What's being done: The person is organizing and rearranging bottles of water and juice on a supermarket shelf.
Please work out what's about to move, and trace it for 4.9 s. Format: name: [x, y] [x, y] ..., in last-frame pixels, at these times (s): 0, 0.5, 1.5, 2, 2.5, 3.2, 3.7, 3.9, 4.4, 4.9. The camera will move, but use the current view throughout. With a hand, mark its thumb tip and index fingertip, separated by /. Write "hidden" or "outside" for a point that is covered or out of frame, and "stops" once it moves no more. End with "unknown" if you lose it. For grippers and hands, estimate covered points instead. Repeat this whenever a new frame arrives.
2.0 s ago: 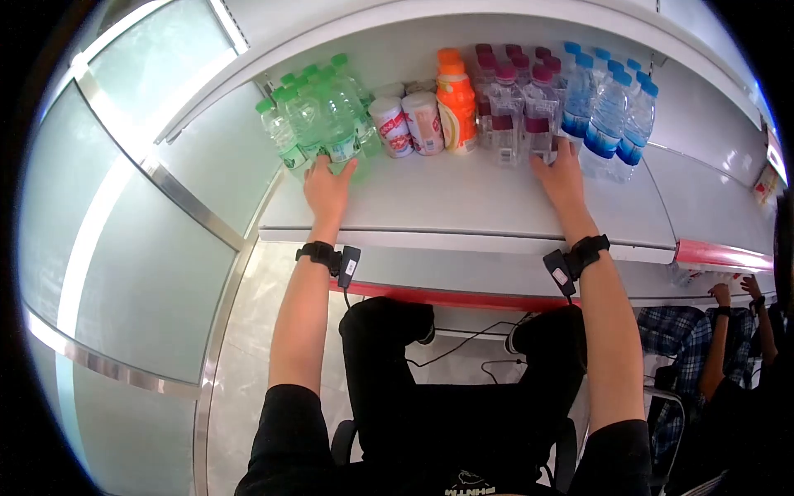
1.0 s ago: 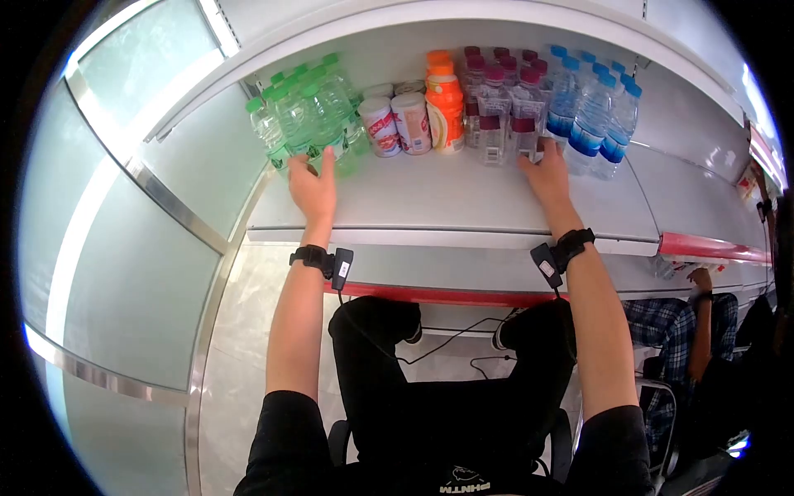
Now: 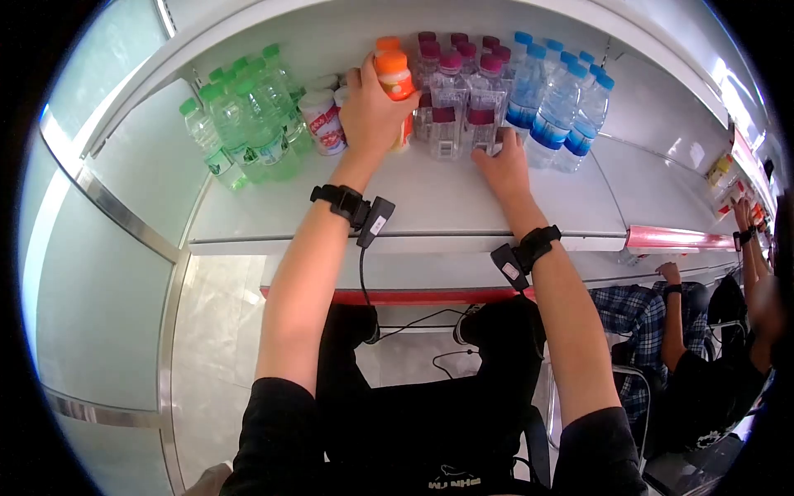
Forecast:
orange juice bottle: [396, 97] [383, 155] [390, 162] [393, 163] [392, 163] [407, 158] [398, 144] [397, 113] [403, 105] [396, 109]
left hand: [419, 88]/[376, 58] [355, 125]/[347, 123] [358, 140]/[355, 144] [366, 139]/[360, 140] [365, 140]/[359, 142] [430, 185]/[385, 142] [429, 168]/[388, 124] [415, 143]/[370, 112] [400, 134]/[387, 112] [429, 177]/[420, 138]
right hand: [474, 148]/[496, 130] [474, 140]/[501, 123] [419, 192]/[437, 147] [422, 184]/[439, 153] [420, 194]/[438, 142] [425, 188]/[444, 139] [432, 176]/[448, 141] [451, 156]/[464, 139] [465, 149]/[471, 136] [479, 141]/[511, 118]

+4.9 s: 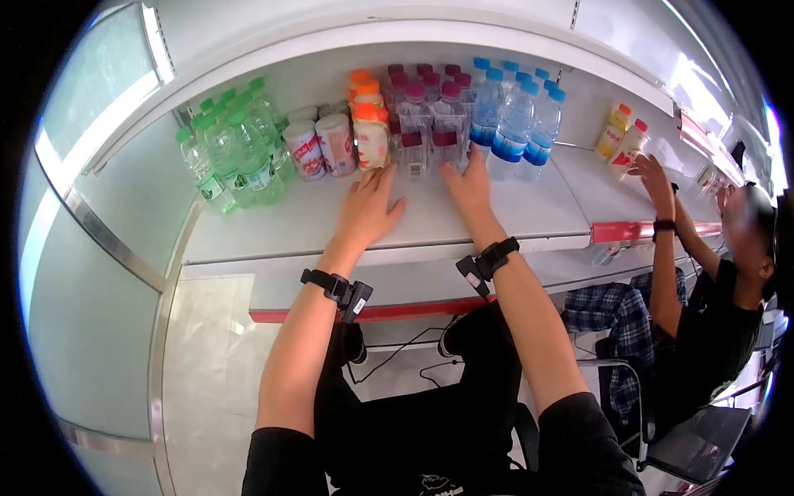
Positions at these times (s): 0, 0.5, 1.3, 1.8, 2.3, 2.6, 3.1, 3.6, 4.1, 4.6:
purple-capped water bottle: [448, 129] [448, 129] [446, 130] [478, 137] [455, 131] [449, 130] stops
left hand: [401, 196]/[392, 162] [411, 204]/[403, 162] [411, 206]/[406, 166] [411, 205]/[403, 166] [412, 207]/[406, 167] [412, 207]/[405, 165] [415, 211]/[412, 170] [404, 203]/[397, 171] [399, 188]/[388, 181] [399, 188]/[387, 185]
right hand: [444, 161]/[473, 138] [444, 162]/[469, 141] [439, 157]/[462, 136] [452, 161]/[484, 150] [448, 156]/[473, 137] [446, 156]/[463, 137] [443, 159]/[464, 143] [441, 161]/[459, 146] [485, 166]/[506, 151] [493, 154]/[559, 135]

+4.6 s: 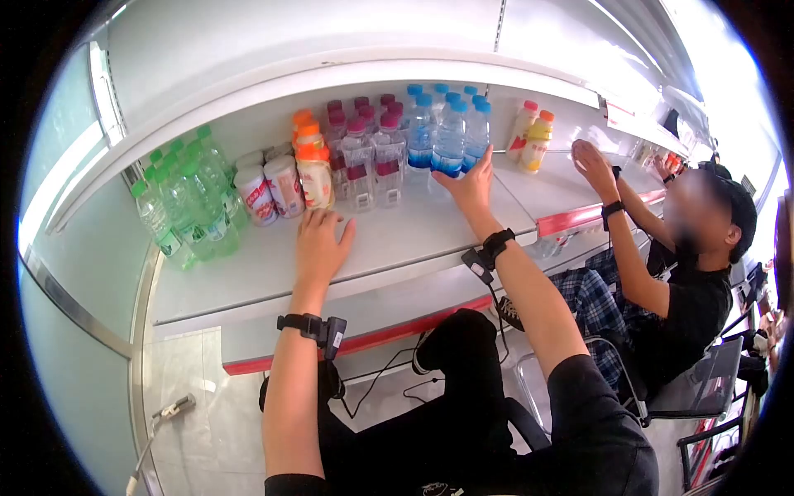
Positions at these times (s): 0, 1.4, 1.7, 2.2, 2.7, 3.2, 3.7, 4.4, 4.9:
right hand: [434, 172]/[493, 144] [466, 170]/[495, 159] [466, 169]/[495, 159] [466, 169]/[494, 160] [466, 169]/[491, 161] stops

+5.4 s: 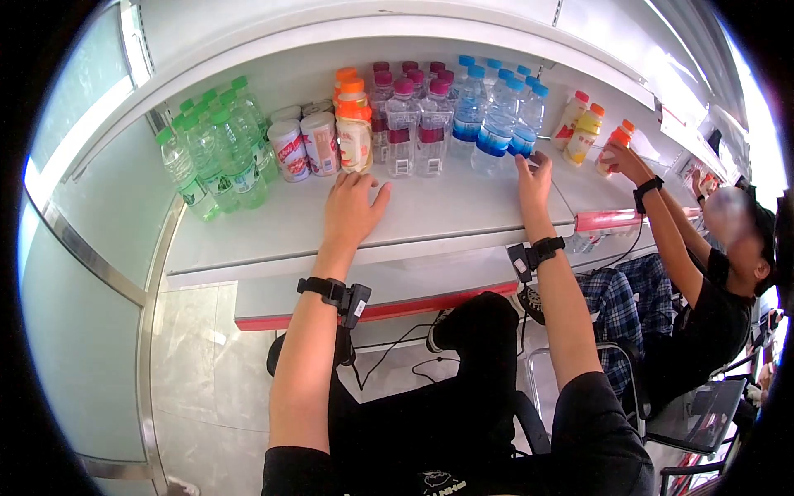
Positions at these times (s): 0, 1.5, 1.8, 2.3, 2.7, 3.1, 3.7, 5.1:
left hand: [386, 185]/[373, 183] [384, 180]/[371, 184] [402, 188]/[393, 182] [404, 120]/[391, 126] [406, 137]/[382, 126] [407, 137]/[383, 124] [413, 149]/[383, 135] [418, 151]/[386, 140]
right hand: [517, 152]/[534, 149] [423, 161]/[448, 144] [422, 162]/[447, 145] [422, 164]/[447, 145] [422, 160]/[448, 142] [420, 127]/[438, 128] [423, 132]/[442, 134] [417, 140]/[450, 131]

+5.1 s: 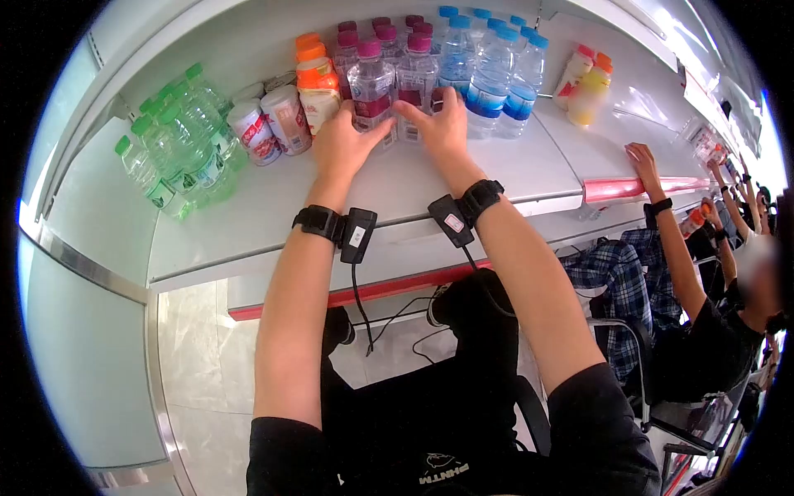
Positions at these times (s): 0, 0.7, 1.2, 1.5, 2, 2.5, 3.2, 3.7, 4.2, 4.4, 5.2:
purple-capped water bottle: [372, 93] [379, 91] [377, 91] [376, 90] [376, 90] [370, 89] [216, 174] [197, 186] [234, 142] [201, 154] [201, 154]
purple-capped water bottle: [416, 87] [422, 89] [420, 90] [417, 86] [419, 86] [418, 83] [416, 80] [417, 81] [416, 79] [417, 80] [277, 131]
left hand: [395, 117]/[357, 108] [391, 113]/[360, 104] [387, 120]/[356, 99] [384, 116]/[354, 96] [386, 118]/[356, 101] [388, 128]/[354, 107] [265, 199]/[235, 187] [241, 203]/[222, 194] [253, 166]/[246, 161] [226, 187]/[235, 185] [234, 187]/[245, 181]
right hand: [393, 105]/[433, 92] [412, 104]/[437, 82] [419, 107]/[428, 87] [414, 111]/[433, 78] [411, 113]/[430, 90] [408, 113]/[426, 93] [407, 114]/[424, 94] [408, 113]/[425, 93] [409, 114]/[426, 94] [410, 115]/[426, 96] [297, 161]/[313, 131]

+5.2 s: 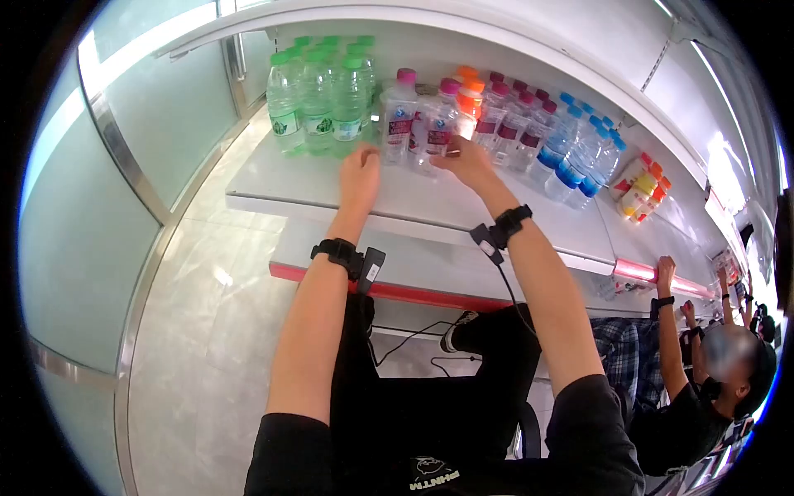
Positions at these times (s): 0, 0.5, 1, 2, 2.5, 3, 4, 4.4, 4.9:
purple-capped water bottle: [533, 136] [533, 136] [535, 132] [496, 152] [407, 139] [395, 127] stops
purple-capped water bottle: [511, 129] [511, 129] [511, 129] [511, 129] [511, 129] [513, 128] [449, 144] [431, 136] [429, 135]
left hand: [369, 152]/[377, 152] [377, 153]/[379, 137] [380, 151]/[380, 136] [383, 151]/[382, 137] [402, 153]/[389, 142] [396, 165]/[376, 136] [405, 165]/[377, 130] [406, 159]/[384, 131] [414, 171]/[379, 127]
right hand: [431, 159]/[445, 142] [481, 142]/[502, 132] [516, 143]/[542, 143] [483, 171]/[502, 160] [413, 177]/[418, 158] [501, 140]/[531, 127] [443, 166]/[443, 147] [425, 171]/[442, 151] [477, 140]/[506, 127]

